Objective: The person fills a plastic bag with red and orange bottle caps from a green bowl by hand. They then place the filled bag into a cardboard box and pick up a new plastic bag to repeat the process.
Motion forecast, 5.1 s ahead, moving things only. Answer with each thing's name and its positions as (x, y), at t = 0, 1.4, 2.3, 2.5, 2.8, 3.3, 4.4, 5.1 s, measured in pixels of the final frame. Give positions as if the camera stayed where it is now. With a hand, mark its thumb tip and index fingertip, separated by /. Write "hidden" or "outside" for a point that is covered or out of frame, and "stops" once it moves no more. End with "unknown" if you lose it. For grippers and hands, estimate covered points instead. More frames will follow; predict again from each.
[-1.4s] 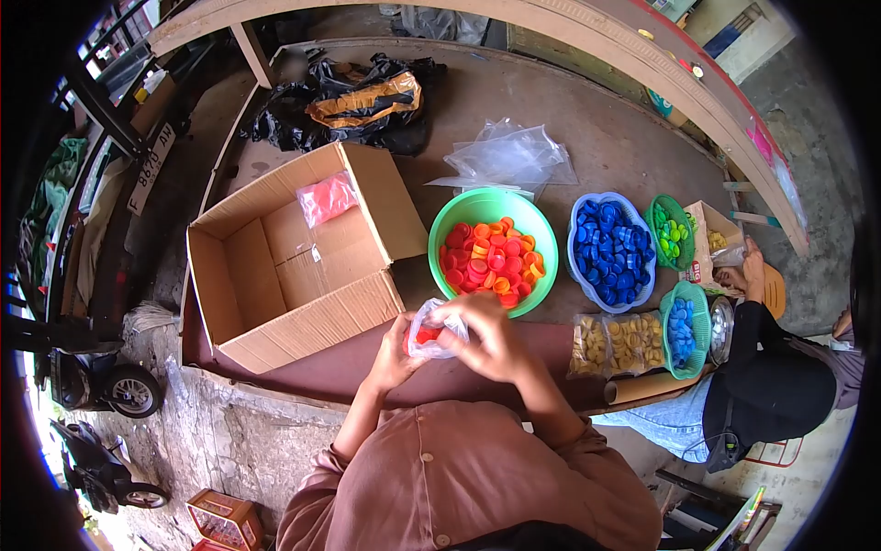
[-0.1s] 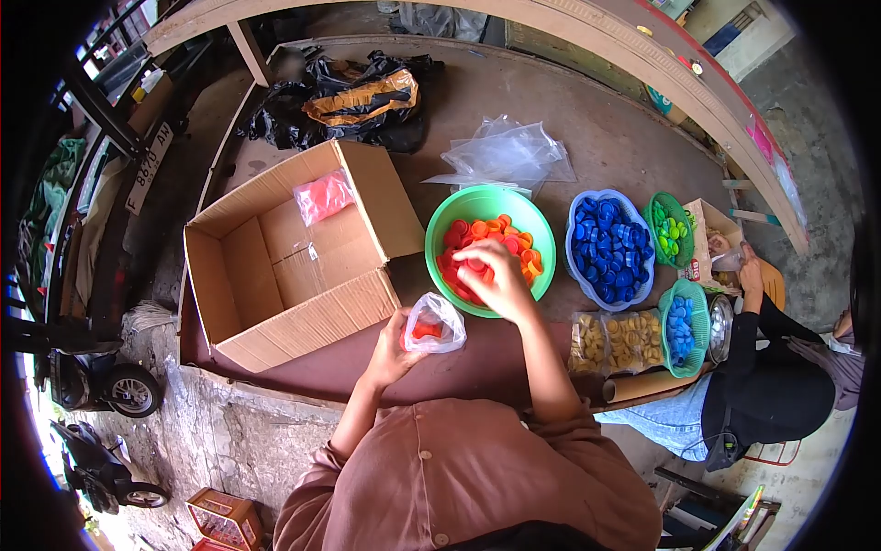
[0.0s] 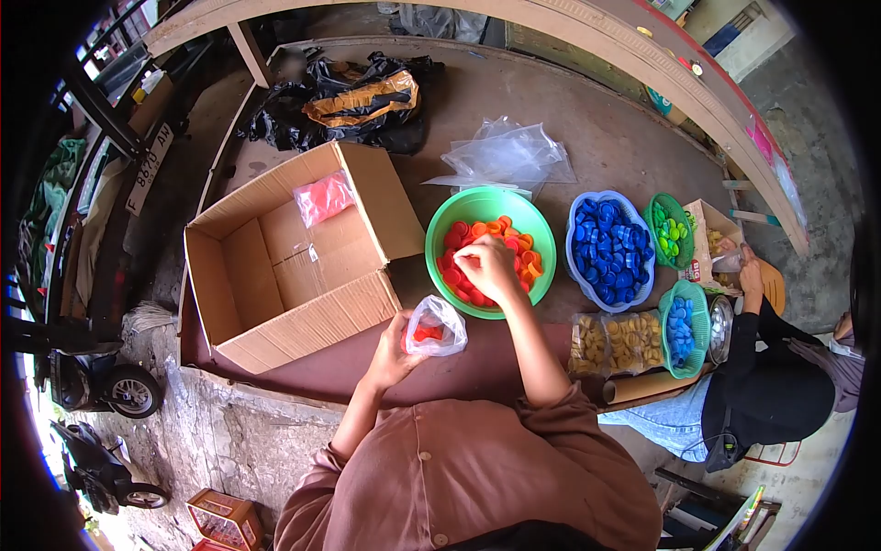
handful of red bottle caps: hidden hidden (472, 246) (500, 251) (511, 283) (470, 254) hidden hidden
right hand: (456, 262)/(458, 258) (457, 253)/(458, 244) (466, 255)/(470, 243) (493, 250)/(498, 245) (484, 284)/(486, 276) (455, 255)/(458, 249) (460, 252)/(462, 252) (470, 323)/(471, 303)

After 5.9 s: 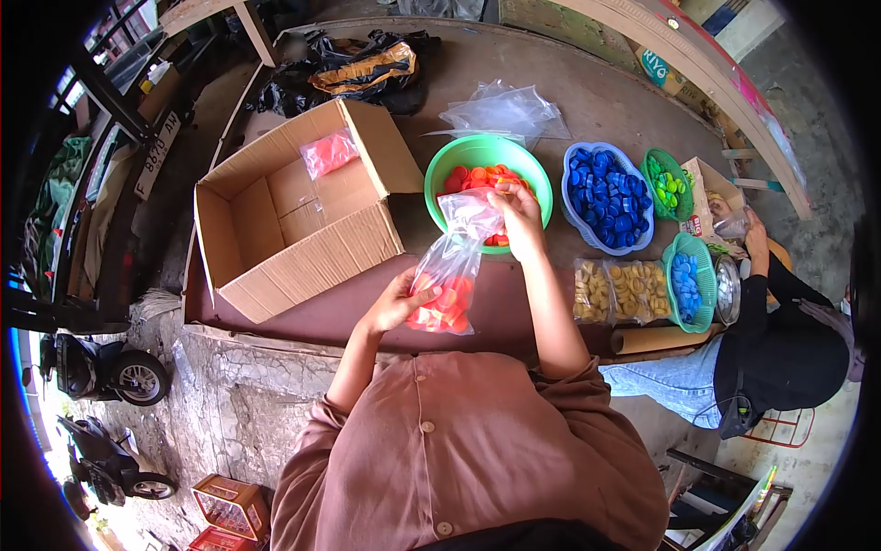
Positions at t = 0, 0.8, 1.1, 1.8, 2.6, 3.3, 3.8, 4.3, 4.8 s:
clear plastic bag with red caps: (449, 273) (416, 313) (433, 320) (407, 348) (440, 327) (452, 312) (449, 292) (440, 280) (406, 261)
left hand: (441, 292)/(443, 272) (430, 314)/(425, 294) (399, 321)/(393, 304) (387, 359)/(377, 354) (419, 388)/(411, 364) (411, 376)/(414, 353) (421, 350)/(425, 327) (415, 317)/(408, 306) (426, 304)/(432, 285)
right hand: (488, 193)/(490, 185) (433, 299)/(431, 282) (514, 299)/(518, 280) (550, 348)/(568, 328) (542, 381)/(585, 305) (636, 264)/(653, 240) (649, 242)/(661, 210) (566, 201)/(564, 192) (524, 268)/(553, 188)

